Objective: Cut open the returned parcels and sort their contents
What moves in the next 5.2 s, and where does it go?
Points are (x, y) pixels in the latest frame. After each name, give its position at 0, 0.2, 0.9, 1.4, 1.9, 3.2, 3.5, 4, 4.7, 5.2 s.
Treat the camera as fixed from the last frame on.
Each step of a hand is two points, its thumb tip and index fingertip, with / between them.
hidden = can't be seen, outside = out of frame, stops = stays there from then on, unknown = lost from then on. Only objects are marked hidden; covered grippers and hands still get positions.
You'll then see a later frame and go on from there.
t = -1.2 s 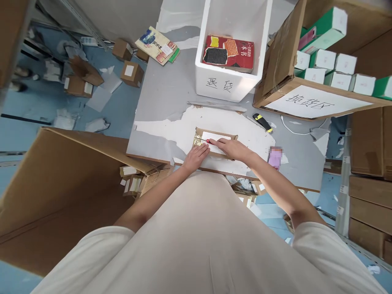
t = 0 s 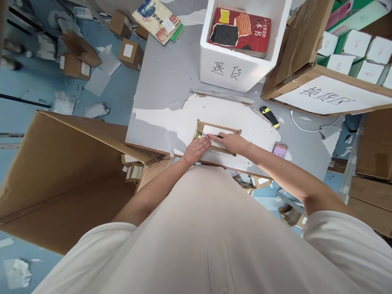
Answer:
small cardboard parcel: (217, 138) (217, 138) (218, 139) (221, 134) stops
red and black utility knife: (217, 137) (222, 139) (260, 156) (248, 148) (244, 148) (241, 155) (231, 158) (254, 133) (241, 148) (238, 158)
left hand: (205, 148)/(212, 145) (204, 148)/(212, 145) (205, 149)/(212, 144) (222, 152)/(220, 124) (225, 151)/(221, 121) (211, 119)/(209, 108) (215, 108)/(217, 109) (204, 135)/(198, 121) (218, 147)/(218, 116) (219, 146)/(218, 116)
right hand: (227, 143)/(209, 136) (231, 145)/(213, 137) (271, 164)/(253, 151) (252, 159)/(251, 143) (248, 160)/(244, 144) (237, 155)/(238, 154) (230, 158)/(231, 155) (251, 137)/(252, 131) (241, 162)/(242, 144) (241, 171)/(240, 154)

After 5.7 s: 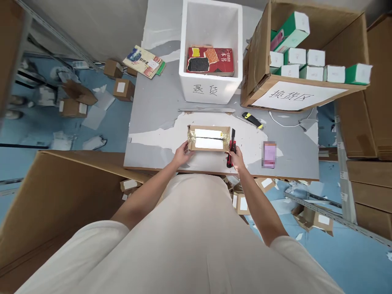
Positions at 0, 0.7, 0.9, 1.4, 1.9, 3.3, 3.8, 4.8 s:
red and black utility knife: (232, 149) (233, 156) (237, 150) (224, 139) (210, 142) (237, 154) (235, 157) (225, 135)
left hand: (196, 151)/(188, 139) (196, 164)/(191, 152) (193, 156)/(191, 152) (201, 153)/(203, 151) (202, 155)/(203, 151) (212, 158)/(212, 130) (213, 156)/(211, 130) (203, 149)/(197, 132)
right hand: (231, 151)/(232, 148) (226, 162)/(231, 157) (229, 153)/(233, 151) (226, 146)/(220, 135) (218, 146)/(203, 143) (240, 161)/(238, 149) (238, 168)/(234, 153) (221, 136)/(220, 135)

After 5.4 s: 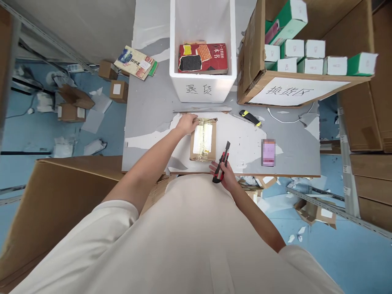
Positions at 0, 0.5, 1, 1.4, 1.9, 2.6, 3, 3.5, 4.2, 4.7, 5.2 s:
red and black utility knife: (222, 163) (227, 139) (228, 140) (218, 143) (218, 157) (238, 149) (235, 149) (222, 152) stops
left hand: (197, 122)/(198, 118) (182, 137)/(185, 137) (199, 151)/(193, 127) (206, 154)/(198, 128) (206, 154)/(198, 128) (203, 153)/(200, 139) (199, 167)/(199, 152) (200, 166)/(199, 151) (194, 163)/(191, 137) (186, 158)/(188, 128) (186, 152)/(189, 126)
right hand: (221, 161)/(220, 160) (231, 140)/(233, 139) (233, 149)/(236, 136) (230, 157)/(229, 141) (230, 166)/(227, 152) (237, 155)/(241, 145) (233, 154)/(238, 146) (210, 143)/(207, 129) (218, 125)/(222, 113) (220, 153)/(215, 149) (218, 161)/(216, 164)

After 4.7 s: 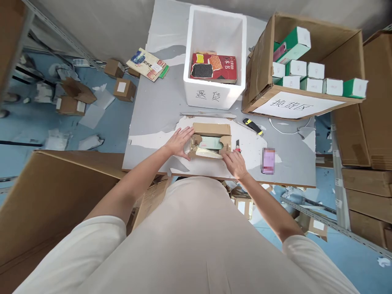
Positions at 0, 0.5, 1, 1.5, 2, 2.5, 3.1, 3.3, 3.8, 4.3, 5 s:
small cardboard parcel: (210, 142) (210, 146) (211, 144) (212, 145) (212, 145) (211, 146) (211, 145) (212, 141) (212, 120) (209, 119) (209, 119)
green and white product box: (210, 143) (210, 143) (210, 143) (210, 143) (210, 143) (210, 143) (207, 144) (202, 139) (226, 157) (218, 161) (208, 161)
left hand: (191, 160)/(195, 131) (191, 154)/(195, 129) (193, 146)/(196, 131) (204, 156)/(208, 151) (189, 150)/(196, 135) (200, 163)/(193, 135) (200, 159)/(191, 135) (201, 156)/(190, 132) (203, 135)/(191, 109) (215, 173)/(208, 148) (208, 168)/(208, 149)
right hand: (224, 158)/(220, 154) (222, 165)/(219, 168) (223, 160)/(219, 154) (222, 156)/(220, 152) (234, 158)/(232, 149) (232, 151)/(230, 144) (199, 150)/(194, 140) (207, 148)/(205, 138) (227, 165)/(230, 155) (219, 169)/(218, 158) (216, 157)/(213, 148)

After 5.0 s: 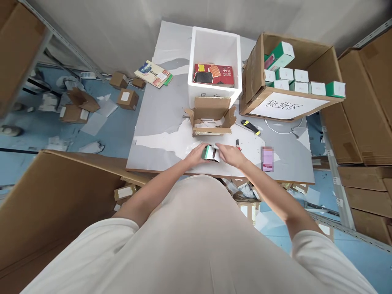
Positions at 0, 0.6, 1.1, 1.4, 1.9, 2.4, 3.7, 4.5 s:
green and white product box: (211, 154) (209, 153) (210, 152) (208, 153) (206, 153) (203, 150) hidden hidden
pink bottle: hidden hidden (209, 151) (207, 152) (208, 151) (217, 132) (221, 126) (219, 134)
left hand: (211, 163)/(210, 145) (206, 152)/(207, 140) (203, 160)/(210, 143) (209, 161)/(209, 144) (208, 160)/(208, 144) (212, 157)/(203, 139) (213, 159)/(204, 140) (206, 159)/(202, 144)
right hand: (218, 151)/(215, 143) (212, 154)/(213, 143) (220, 154)/(221, 144) (209, 156)/(208, 154) (208, 154)/(212, 146) (228, 118)/(234, 107) (247, 100)/(245, 96) (241, 115)/(240, 107)

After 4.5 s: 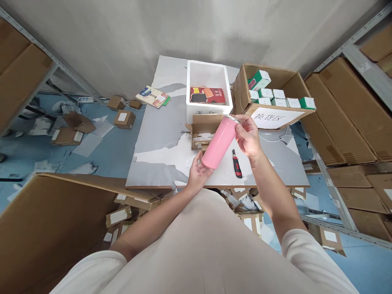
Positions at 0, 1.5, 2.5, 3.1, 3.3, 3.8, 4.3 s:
pink bottle: (220, 143) (221, 140) (206, 160) (203, 160) hidden hidden hidden
left hand: (211, 166)/(204, 153) (210, 173)/(203, 151) (207, 169)/(205, 155) (206, 170)/(205, 155) (206, 170)/(205, 155) (208, 169)/(200, 151) (208, 170)/(208, 163)
right hand: (237, 126)/(235, 119) (230, 131)/(235, 124) (204, 162)/(213, 158) (206, 161)/(204, 161) (207, 160)/(204, 159) (207, 164)/(203, 158) (216, 160)/(215, 156)

